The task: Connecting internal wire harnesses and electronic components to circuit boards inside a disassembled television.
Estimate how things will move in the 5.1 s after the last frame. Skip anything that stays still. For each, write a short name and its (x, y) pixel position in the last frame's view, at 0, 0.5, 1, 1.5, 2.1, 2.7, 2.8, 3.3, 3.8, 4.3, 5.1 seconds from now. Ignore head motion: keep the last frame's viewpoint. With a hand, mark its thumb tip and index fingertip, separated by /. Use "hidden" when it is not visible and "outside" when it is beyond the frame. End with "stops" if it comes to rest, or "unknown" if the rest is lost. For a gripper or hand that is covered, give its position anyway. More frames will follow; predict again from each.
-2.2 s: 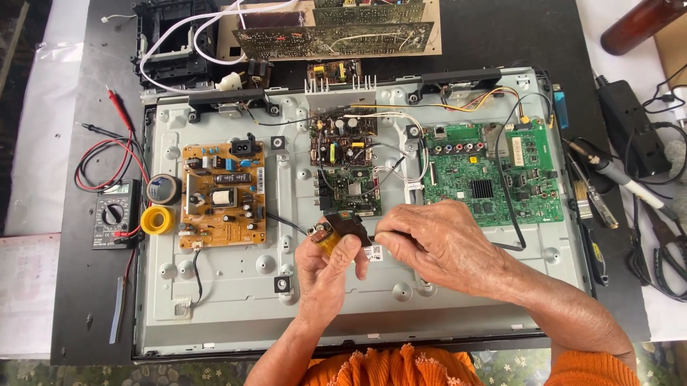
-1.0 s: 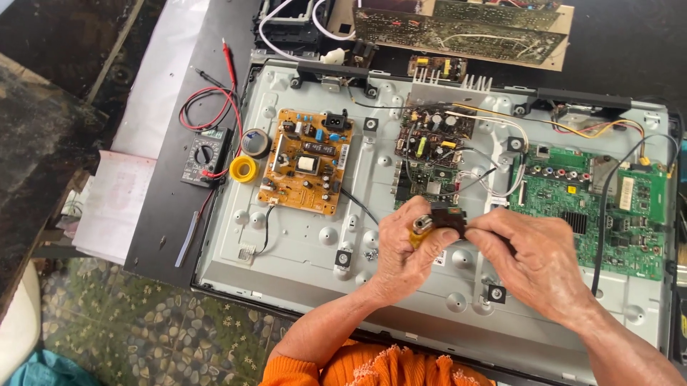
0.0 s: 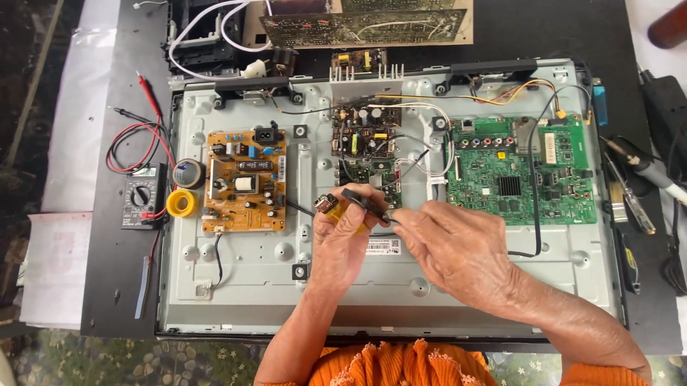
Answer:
yellow lighter: (337, 211) (342, 208) (339, 207) (339, 208) (336, 212) (337, 211) (335, 211) (336, 212) (338, 212) (352, 217) (352, 220)
small black circuit module: (363, 204) (362, 205) (359, 205) (362, 204) (371, 200) (374, 201) (372, 201) (370, 205) (374, 208) (392, 216) (403, 212)
long black ribbon cable: (535, 198) (541, 194) (561, 200) (578, 202) (579, 202) (578, 204) (575, 202) (580, 195) (583, 193) (577, 205) (575, 203)
left hand: (359, 205)/(368, 189) (353, 207)/(360, 192) (350, 205)/(356, 192) (354, 207)/(360, 194) (360, 203)/(360, 187) (362, 204)/(360, 187) (361, 203)/(359, 183) (368, 209)/(358, 189) (370, 211)/(358, 194) (389, 217)/(373, 204) (384, 216)/(382, 206)
right hand: (403, 228)/(399, 221) (389, 238)/(391, 223) (405, 246)/(404, 231) (420, 237)/(421, 239) (436, 208)/(432, 216) (435, 201)/(433, 211) (434, 200)/(430, 208) (432, 196)/(429, 202) (435, 198)/(431, 202) (405, 240)/(404, 199) (416, 224)/(407, 198)

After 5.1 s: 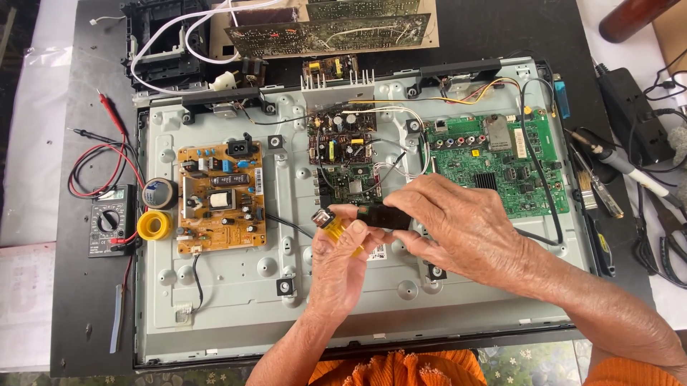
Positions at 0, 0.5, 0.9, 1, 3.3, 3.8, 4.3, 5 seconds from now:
yellow lighter: (334, 228) (269, 236) (333, 186) (328, 163) hidden hidden (66, 73) (141, 45)
small black circuit module: (384, 217) (327, 224) (394, 183) (393, 156) hidden hidden outside (202, 11)
long black ribbon cable: (549, 195) (469, 184) (547, 115) (567, 103) (452, 55) (327, 22) (359, 48) (382, 19)
left hand: (366, 222)/(363, 212) (300, 234)/(295, 226) (364, 189)/(365, 185) (363, 165)/(363, 163) unknown
right hand: (399, 228)/(387, 202) (455, 199)/(450, 194) (537, 131)/(542, 130) (555, 120)/(566, 111) (588, 48)/(583, 61) (512, 94)/(527, 76) (534, 78)/(536, 67) (533, 28)/(540, 14)

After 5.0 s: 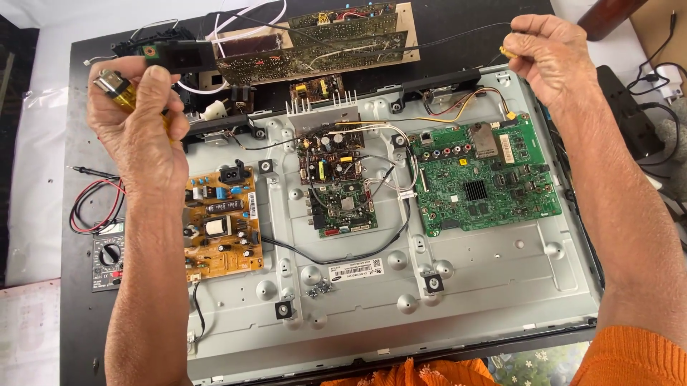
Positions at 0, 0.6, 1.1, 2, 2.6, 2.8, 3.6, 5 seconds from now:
yellow lighter: (121, 93) (132, 94) (87, 44) (183, 102) (189, 105) (190, 104) (194, 109) (197, 117)
small black circuit module: (178, 56) (191, 59) (140, 7) (228, 83) (235, 86) (235, 85) (238, 89) (240, 94)
long black ribbon cable: (354, 45) (356, 48) (342, 18) (389, 42) (394, 42) (394, 44) (401, 42) (404, 38)
left hand: (161, 69)/(145, 72) (171, 67)/(157, 76) (118, 12)/(105, 27) (212, 91)/(201, 92) (221, 94)/(210, 94) (219, 94)/(209, 95) (223, 96)/(213, 97) (223, 103)/(215, 102)
right hand: (505, 38)/(511, 25) (481, 80)/(501, 49) (499, 54)/(512, 28) (494, 87)/(499, 71) (509, 103)/(511, 88) (511, 107)/(513, 93) (518, 102)/(519, 90) (510, 108)/(504, 109)

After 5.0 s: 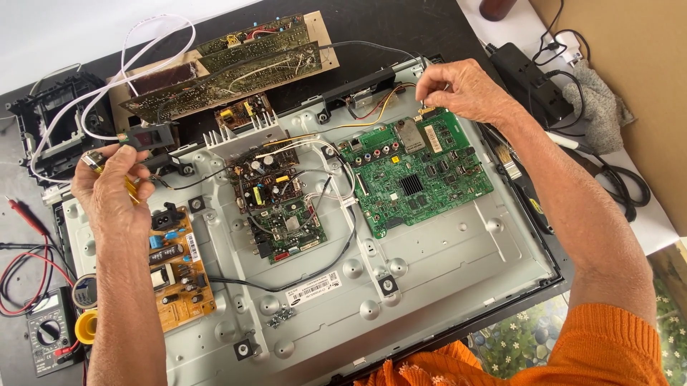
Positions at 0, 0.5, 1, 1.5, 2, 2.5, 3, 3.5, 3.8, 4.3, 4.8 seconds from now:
right hand: (426, 100)/(420, 102) (428, 106)/(416, 114) (432, 103)/(423, 115) (430, 103)/(428, 112) (425, 105)/(423, 113) (425, 105)/(423, 113) (427, 105)/(424, 113) (433, 105)/(430, 116) (423, 110)/(428, 115) (426, 106)/(429, 114) (434, 105)/(437, 116)

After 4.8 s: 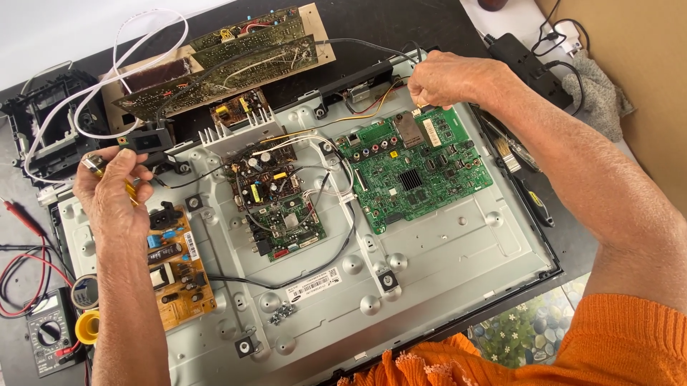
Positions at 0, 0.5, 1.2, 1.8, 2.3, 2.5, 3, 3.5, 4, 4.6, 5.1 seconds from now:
yellow lighter: (102, 170) (101, 170) (105, 172) (104, 172) (105, 171) (104, 170) (80, 149) (98, 152) (99, 166) (125, 171) (123, 169)
small black circuit module: (146, 139) (147, 139) (148, 141) (149, 141) (149, 140) (148, 140) (134, 121) (140, 123) (153, 135) (187, 149) (185, 143)
long black ribbon cable: (305, 45) (307, 43) (310, 40) (310, 39) (310, 39) (306, 40) (263, 59) (308, 42) (306, 36) (302, 29) (302, 29)
left hand: (131, 152)/(121, 154) (132, 152)/(123, 153) (132, 151)/(124, 152) (133, 152)/(126, 153) (133, 152)/(124, 152) (132, 151)/(126, 153) (117, 131)/(105, 130) (133, 135)/(120, 135) (125, 157)/(130, 149) (141, 165)/(153, 163) (136, 164)/(150, 168)
right hand: (431, 96)/(435, 107) (433, 93)/(435, 106) (424, 98)/(420, 107) (428, 107)/(420, 100) (427, 107)/(421, 107) (428, 106)/(421, 106) (290, 66)/(287, 52) (156, 124)/(148, 114) (171, 128)/(168, 125) (193, 142)/(186, 142) (189, 135)/(181, 137)

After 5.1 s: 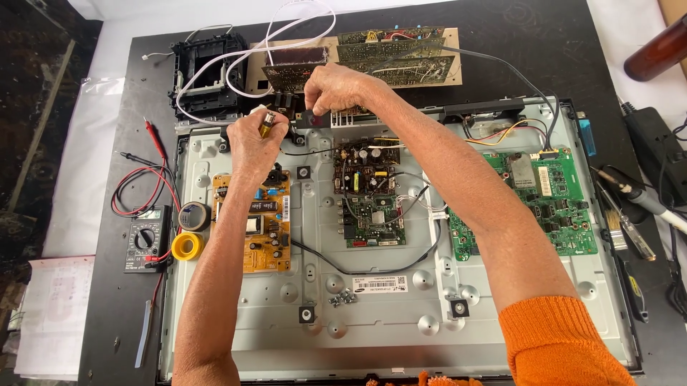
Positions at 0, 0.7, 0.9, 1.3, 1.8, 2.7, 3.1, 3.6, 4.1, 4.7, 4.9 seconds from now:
yellow lighter: (266, 124) (289, 113) (286, 110) (287, 107) (291, 98) (294, 97) (280, 107) (289, 127) (289, 153) stops
small black circuit module: (312, 119) (311, 113) (306, 110) (309, 101) (314, 99) (318, 116) (319, 122) (320, 128) (321, 135) stops
left hand: (277, 124)/(285, 130) (301, 121)/(296, 124) (295, 117)/(290, 122) (295, 114)/(293, 116) (297, 106)/(301, 107) (301, 97)/(296, 111) (289, 114)/(294, 111) (299, 132)/(300, 135) (294, 160)/(296, 148) stops
right hand: (318, 113)/(311, 113) (314, 111)/(309, 110) (312, 102)/(306, 106) (332, 96)/(321, 99) (334, 85)/(334, 95) (325, 114)/(320, 113) (323, 115)/(313, 116) (317, 120)/(309, 123) (311, 128)/(303, 128) (310, 132)/(304, 128) (310, 123)/(302, 121)

